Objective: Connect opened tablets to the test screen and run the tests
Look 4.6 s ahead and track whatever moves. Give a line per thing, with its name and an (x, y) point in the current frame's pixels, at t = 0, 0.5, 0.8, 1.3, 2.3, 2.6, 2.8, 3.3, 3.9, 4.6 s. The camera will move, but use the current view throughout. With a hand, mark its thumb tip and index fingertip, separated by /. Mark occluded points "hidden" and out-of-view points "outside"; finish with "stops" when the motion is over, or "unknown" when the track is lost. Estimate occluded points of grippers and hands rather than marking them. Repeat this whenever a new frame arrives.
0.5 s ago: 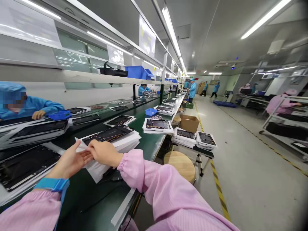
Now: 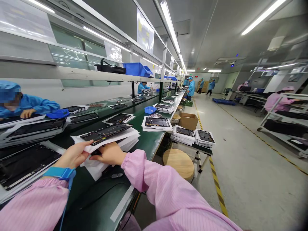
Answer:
opened black tablet with white foam sheet: (106, 133) (84, 180) (99, 202) outside outside stops

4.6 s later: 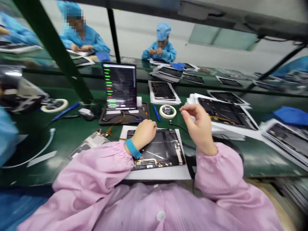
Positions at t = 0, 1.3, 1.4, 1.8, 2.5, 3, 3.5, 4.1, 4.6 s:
left hand: (156, 128)/(156, 130) (162, 130)/(158, 133) (162, 130)/(159, 132) (162, 133)/(158, 134) (162, 134)/(156, 136) (162, 133)/(159, 134) (163, 132)/(158, 134) (162, 132)/(158, 134) (130, 102)/(131, 101)
right hand: (181, 116)/(179, 115) (185, 147)/(182, 147) (185, 149)/(182, 148) (185, 154)/(180, 153) (188, 153)/(182, 151) (185, 154)/(181, 150) (185, 154)/(182, 149) (184, 152)/(181, 154) (166, 122)/(163, 119)

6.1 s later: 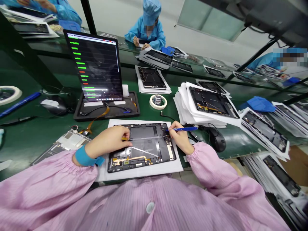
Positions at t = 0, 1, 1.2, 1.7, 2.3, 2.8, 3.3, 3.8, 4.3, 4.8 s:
blue pen: (185, 129) (145, 105) stops
orange flex cable: (126, 138) hidden hidden hidden hidden hidden hidden hidden hidden (119, 137)
left hand: (132, 143)/(125, 141) (127, 138)/(129, 140) (128, 138)/(128, 139) (128, 136)/(128, 138) (108, 103)/(108, 105) (125, 135)/(126, 137) (125, 141)/(128, 142) (126, 140)/(129, 141) (128, 141)/(130, 141) (110, 96)/(106, 83)
right hand: (169, 128)/(171, 131) (154, 99)/(156, 98) (147, 117)/(150, 116) (145, 122)/(149, 122) (146, 120)/(149, 121) (133, 140)/(134, 138) (132, 140)/(133, 140) (132, 140)/(133, 140) (133, 139)/(134, 139) (133, 135)/(135, 137)

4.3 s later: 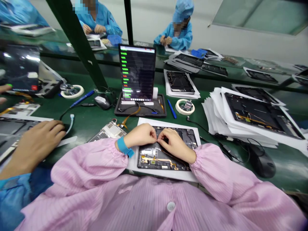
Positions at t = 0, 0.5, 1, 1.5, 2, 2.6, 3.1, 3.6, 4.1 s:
black plug cable: (194, 123) (194, 123) (194, 123) (194, 123) (194, 123) (194, 123) (197, 119) (208, 146) (208, 147)
left hand: (156, 142)/(156, 143) (145, 99)/(143, 88) (146, 95)/(144, 82) (150, 96)/(147, 84) (178, 131)/(174, 130) (182, 133)/(176, 135) (180, 130)/(174, 132) stops
right hand: (159, 141)/(160, 141) (160, 138)/(162, 140) (161, 138)/(163, 140) (160, 138)/(162, 140) (209, 137)/(207, 137) (209, 156)/(205, 155) (199, 122)/(192, 119) (208, 150)/(206, 150) (204, 152)/(202, 148)

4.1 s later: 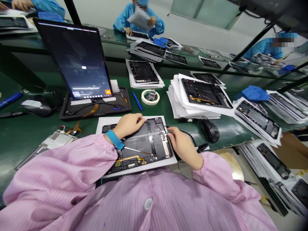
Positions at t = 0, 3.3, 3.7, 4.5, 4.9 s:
left hand: (145, 119)/(141, 123) (152, 119)/(141, 122) (149, 119)/(141, 123) stops

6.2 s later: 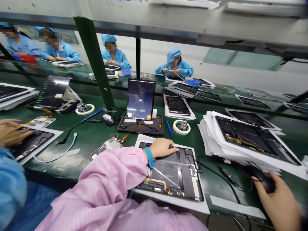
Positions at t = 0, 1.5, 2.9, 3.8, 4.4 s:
blue pen: (169, 128) (169, 128) (213, 162) (169, 122) (172, 126)
black computer mouse: (262, 179) (269, 188) stops
left hand: (180, 150)/(171, 150) (155, 114)/(155, 114) (154, 161)/(148, 160) (149, 157)/(151, 160) (151, 150)/(152, 152)
right hand: (253, 177)/(267, 169) (175, 129)/(170, 126) (193, 159)/(196, 162) (165, 133)/(166, 133) (164, 145)/(168, 146)

